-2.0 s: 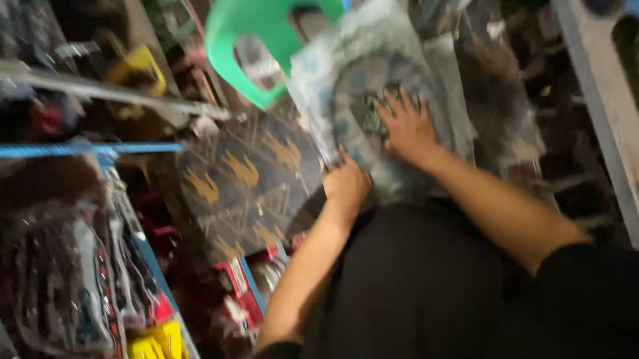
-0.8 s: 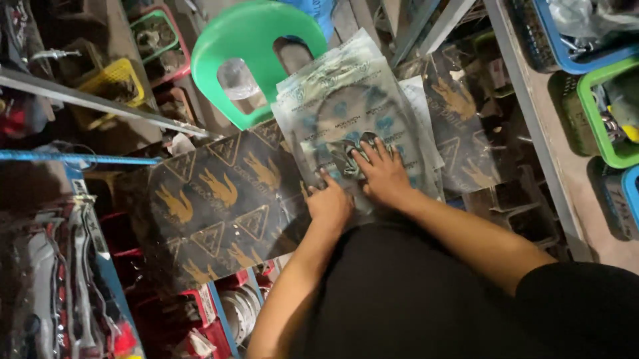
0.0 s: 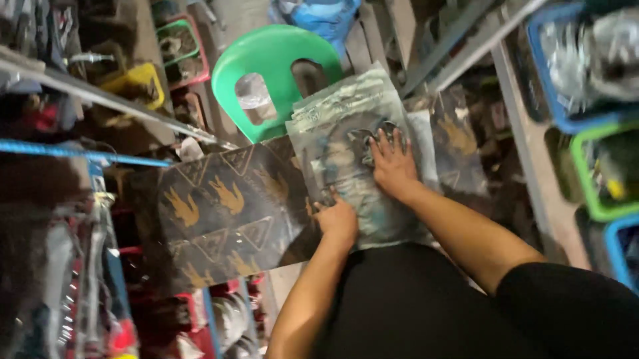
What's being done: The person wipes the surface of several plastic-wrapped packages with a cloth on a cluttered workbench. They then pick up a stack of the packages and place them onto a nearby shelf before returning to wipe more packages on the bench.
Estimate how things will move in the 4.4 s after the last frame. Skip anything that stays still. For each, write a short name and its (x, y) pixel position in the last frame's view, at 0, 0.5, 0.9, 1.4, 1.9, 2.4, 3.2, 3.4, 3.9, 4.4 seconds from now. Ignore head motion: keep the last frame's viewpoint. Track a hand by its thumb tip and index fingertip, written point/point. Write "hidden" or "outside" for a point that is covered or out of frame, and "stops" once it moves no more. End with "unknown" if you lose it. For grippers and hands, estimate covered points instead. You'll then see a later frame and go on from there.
grey-green patterned cloth: (381, 145) (386, 160) (394, 171) (388, 203) (373, 186) (378, 180) (363, 125) (332, 194) (416, 178) hidden
Monarch plastic cable package: (357, 175) (357, 175) (357, 175) (357, 175) (357, 175) (357, 175) (357, 175) (357, 175) (359, 186) (268, 219)
left hand: (350, 209)/(330, 192) (351, 216)/(326, 189) (351, 218)/(332, 187) (347, 224)/(329, 189) (348, 230)/(329, 194) (346, 228)/(327, 191) (345, 225)/(324, 197) (346, 222)/(319, 201) (336, 215)/(324, 210) (273, 267)/(250, 244)
right hand: (380, 166)/(371, 141) (386, 184)/(374, 156) (386, 194)/(381, 162) (399, 230)/(397, 198) (385, 213)/(380, 176) (394, 205)/(381, 169) (359, 166)/(361, 118) (349, 211)/(329, 189) (418, 202)/(420, 174) (350, 194)/(365, 191)

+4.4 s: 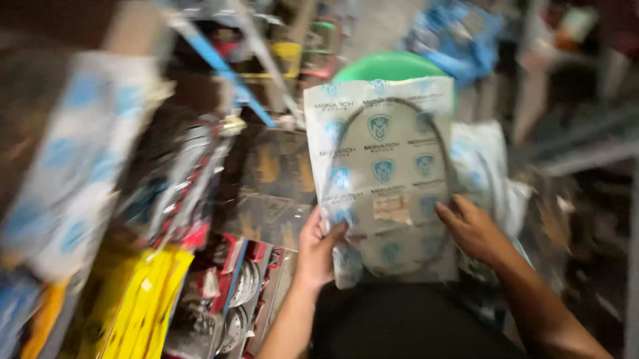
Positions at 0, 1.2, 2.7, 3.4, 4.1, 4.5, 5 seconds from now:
Monarch plastic cable package: (384, 182) (18, 152) (12, 134) (21, 125) (40, 124) (49, 112) (50, 111)
left hand: (348, 229)/(334, 201) (92, 252)/(61, 227) (117, 228)/(13, 185) (59, 205)/(36, 175) (133, 198)/(89, 179) (164, 195)/(108, 179) (130, 189)/(55, 188)
right hand: (436, 206)/(442, 213) (155, 141)/(104, 130) (121, 131)/(62, 116) (125, 132)/(92, 101) (158, 140)/(106, 113) (167, 144)/(108, 111) (152, 155)/(96, 112)

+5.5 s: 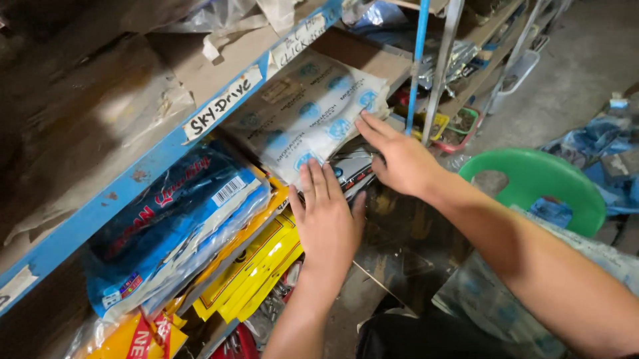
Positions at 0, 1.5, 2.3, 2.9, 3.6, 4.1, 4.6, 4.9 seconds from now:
grey-green patterned cloth: hidden hidden (592, 339) outside (504, 349) (513, 298) (559, 326) (511, 321)
Monarch plastic cable package: (308, 115) (308, 121) (279, 118) stops
Monarch plastic cable package: (499, 294) (499, 294) (552, 313) (541, 309) (527, 320) stops
left hand: (364, 195)/(325, 162) (317, 182)/(307, 158) (481, 317)/(478, 298) (491, 301)/(475, 257) (458, 331)/(472, 301) (463, 352)/(465, 306) (465, 356)/(492, 296) (471, 327)/(483, 296)
right hand: (379, 163)/(357, 124) (381, 109)/(374, 106) (571, 345)/(585, 326) outside outside/(481, 332) (496, 313)/(511, 286) (539, 338)/(560, 313) (502, 346)/(506, 306)

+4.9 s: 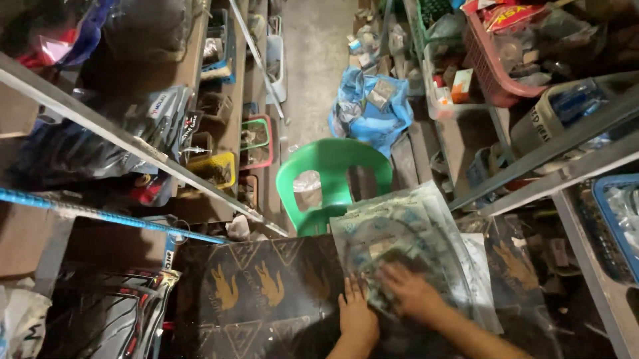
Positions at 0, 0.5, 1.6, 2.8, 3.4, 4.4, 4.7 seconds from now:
grey-green patterned cloth: (389, 279) (398, 289) (382, 309) (395, 257) (393, 285) (393, 270) (406, 292)
left hand: (370, 313)/(361, 278) (366, 314)/(358, 277) (378, 334)/(367, 287) (350, 308)/(351, 288) (347, 308)/(355, 292) (370, 320)/(356, 294) (369, 314)/(355, 276)
right hand: (399, 304)/(377, 273) (401, 315)/(378, 287) (382, 335)/(375, 307) (379, 280)/(381, 255) (384, 314)/(386, 289) (384, 300)/(379, 270) (397, 318)/(388, 288)

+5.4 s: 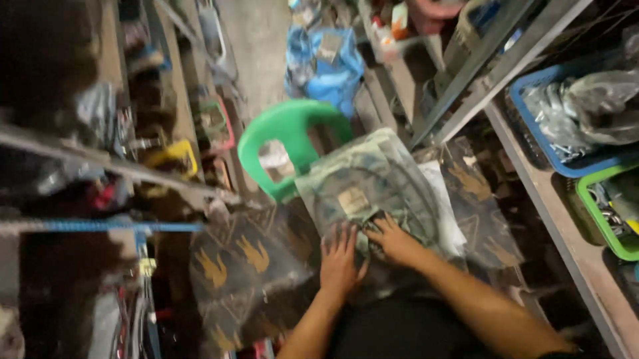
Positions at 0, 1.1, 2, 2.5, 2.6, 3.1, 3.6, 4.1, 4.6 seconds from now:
grey-green patterned cloth: (375, 231) (386, 232) (375, 207) (376, 215) (383, 214) (381, 228) (375, 239) (359, 152) (345, 208)
Monarch plastic cable package: (361, 224) (361, 224) (361, 224) (361, 224) (361, 224) (361, 224) (361, 224) (366, 212) (366, 220)
left hand: (366, 259)/(352, 226) (375, 246)/(374, 220) (386, 256)/(364, 220) (379, 254)/(362, 214) (379, 246)/(366, 207) (382, 245)/(371, 226) (372, 277)/(354, 240) (367, 281)/(332, 263) (355, 303)/(348, 288)
right hand: (376, 248)/(366, 231) (408, 259)/(395, 238) (384, 219)/(385, 213) (388, 223)/(389, 217) (403, 236)/(394, 223) (396, 243)/(381, 215) (379, 264)/(382, 241) (360, 177)/(342, 150) (348, 217)/(336, 218)

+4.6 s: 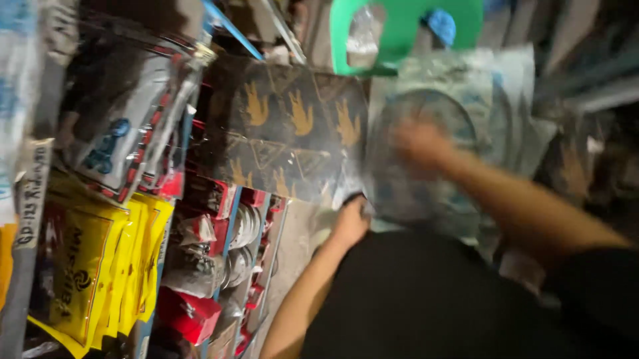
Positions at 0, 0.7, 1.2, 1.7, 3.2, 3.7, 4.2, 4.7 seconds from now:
grey-green patterned cloth: (409, 135) (471, 118) (443, 203) (416, 178) (422, 116) (473, 123) (415, 181) (418, 140)
Monarch plastic cable package: (424, 155) (425, 156) (407, 161) (427, 166) stops
left hand: (367, 216)/(367, 202) (391, 214)/(384, 176) (383, 212)/(377, 178) (392, 193)/(423, 161) (443, 130)/(425, 108) (485, 150)/(487, 126) (420, 200)/(419, 172) (418, 158)/(421, 129)
right hand: (406, 144)/(395, 138) (459, 147)/(457, 118) (439, 212)/(436, 196) (406, 185)/(419, 166) (472, 208)/(473, 190) stops

